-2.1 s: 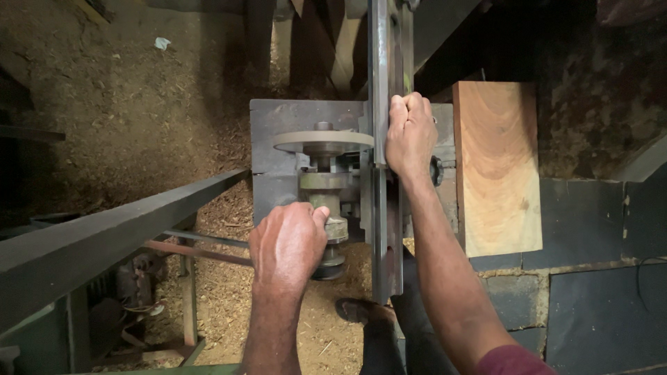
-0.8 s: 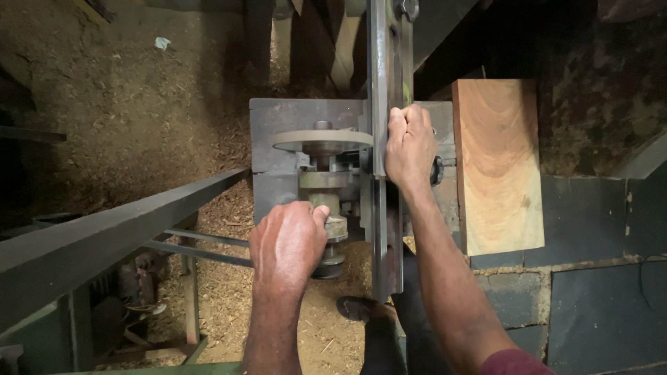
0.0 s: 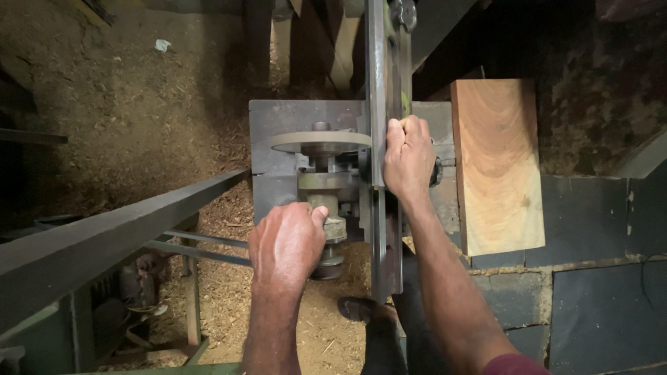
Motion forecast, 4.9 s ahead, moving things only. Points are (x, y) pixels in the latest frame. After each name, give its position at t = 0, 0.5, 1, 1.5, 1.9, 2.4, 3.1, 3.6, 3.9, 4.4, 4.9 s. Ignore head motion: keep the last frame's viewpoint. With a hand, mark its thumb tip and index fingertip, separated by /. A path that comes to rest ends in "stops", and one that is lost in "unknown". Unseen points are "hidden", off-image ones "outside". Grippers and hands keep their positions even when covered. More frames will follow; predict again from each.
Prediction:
long metal sliding blade carriage with knob: (391, 78) (390, 88) (390, 93) (390, 100) (390, 106) (390, 115) (390, 126) (391, 139) (389, 148) (389, 169) (388, 193)
right hand: (395, 122)/(397, 135) (395, 131)/(396, 144) (395, 137)/(396, 150) (394, 146)/(396, 158) (394, 152)/(396, 164) (394, 162)/(396, 173) (392, 176)/(395, 185) (392, 187)/(393, 197) (391, 197)/(392, 206) (390, 219)/(394, 227) (388, 243)/(394, 254)

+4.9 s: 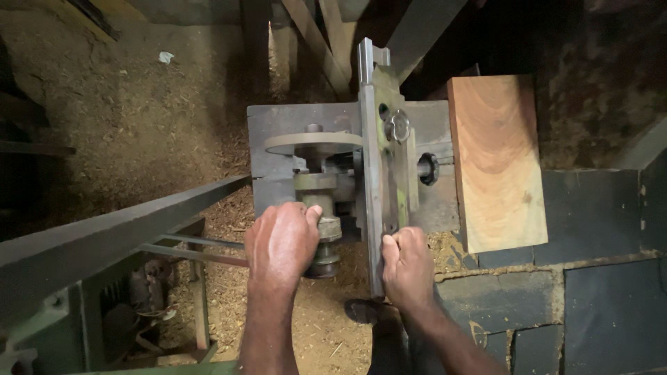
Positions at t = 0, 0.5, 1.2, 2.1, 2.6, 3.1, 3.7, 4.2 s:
long metal sliding blade carriage with knob: (386, 187) (385, 205) (386, 232) (389, 255) (394, 264) (392, 244) (393, 237) (391, 233)
right hand: (387, 237)/(394, 247) (388, 260)/(395, 267) (386, 288)/(394, 294) (390, 314)/(398, 315) (391, 305)/(407, 267) (392, 285)/(405, 246) (392, 278)/(404, 241) (390, 273)/(403, 236)

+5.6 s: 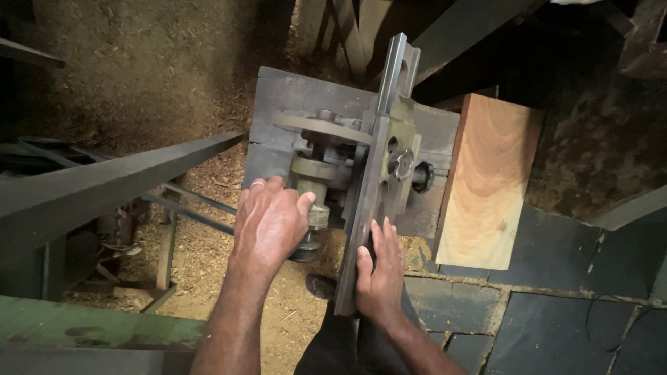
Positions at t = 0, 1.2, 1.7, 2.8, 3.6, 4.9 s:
long metal sliding blade carriage with knob: (376, 214) (380, 198) (382, 190) (385, 172) (388, 154) (394, 134)
right hand: (364, 251)/(377, 222) (368, 234)/(380, 208) (370, 226)/(382, 201) (373, 206)/(385, 183) (376, 190)/(388, 168) (381, 169)/(393, 149)

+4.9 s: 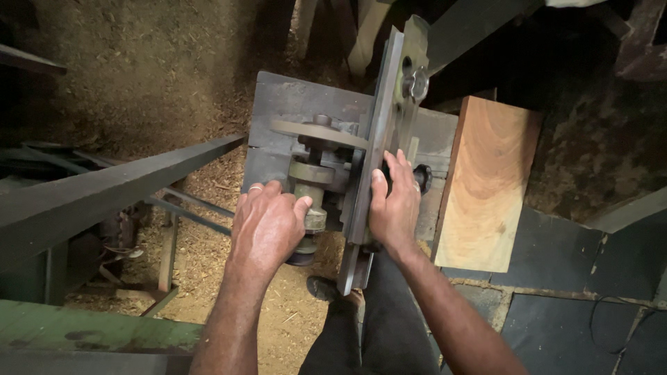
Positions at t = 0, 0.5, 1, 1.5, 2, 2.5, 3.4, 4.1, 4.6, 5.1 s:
long metal sliding blade carriage with knob: (391, 138) (393, 130) (395, 123) (396, 116) (398, 107) (399, 97) (403, 83) (406, 69) (408, 61) (409, 51)
right hand: (378, 174)/(390, 153) (380, 166)/(391, 146) (382, 158)/(393, 139) (383, 152)/(393, 133) (385, 143)/(396, 124) (388, 132)/(398, 114) (391, 117)/(402, 101) (396, 101)/(405, 87) (398, 92)/(407, 79) (399, 82)/(409, 71)

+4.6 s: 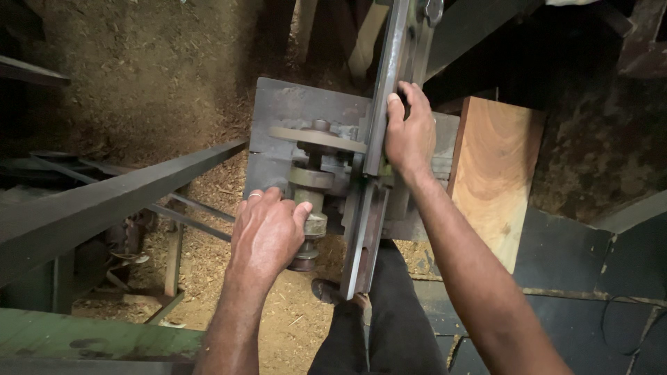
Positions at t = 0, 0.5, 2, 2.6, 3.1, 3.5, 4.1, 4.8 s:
long metal sliding blade carriage with knob: (404, 66) (405, 55) (401, 82) (384, 193) (369, 250) (365, 267) (365, 262) (367, 248)
right hand: (395, 97)/(404, 83) (397, 86)/(406, 75) (396, 125)/(398, 140) (370, 238)/(375, 248) (355, 299)/(362, 311) (347, 319)/(355, 323) (354, 297)/(380, 264) (357, 284)/(382, 251)

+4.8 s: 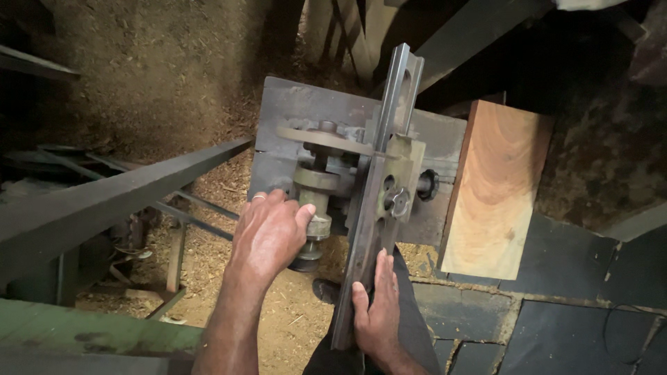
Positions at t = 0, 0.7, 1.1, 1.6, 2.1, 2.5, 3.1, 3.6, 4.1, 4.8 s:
long metal sliding blade carriage with knob: (370, 250) (373, 242) (375, 231) (376, 221) (377, 212) (379, 206) (380, 198) (382, 190) (385, 181) (388, 170)
right hand: (358, 286)/(384, 253) (361, 278)/(386, 246) (364, 266)/(389, 235) (365, 255)/(390, 225) (367, 247)/(392, 217) (367, 240)/(392, 212) (370, 230)/(395, 202) (371, 223)/(395, 194) (373, 213)/(398, 185) (375, 202)/(401, 175)

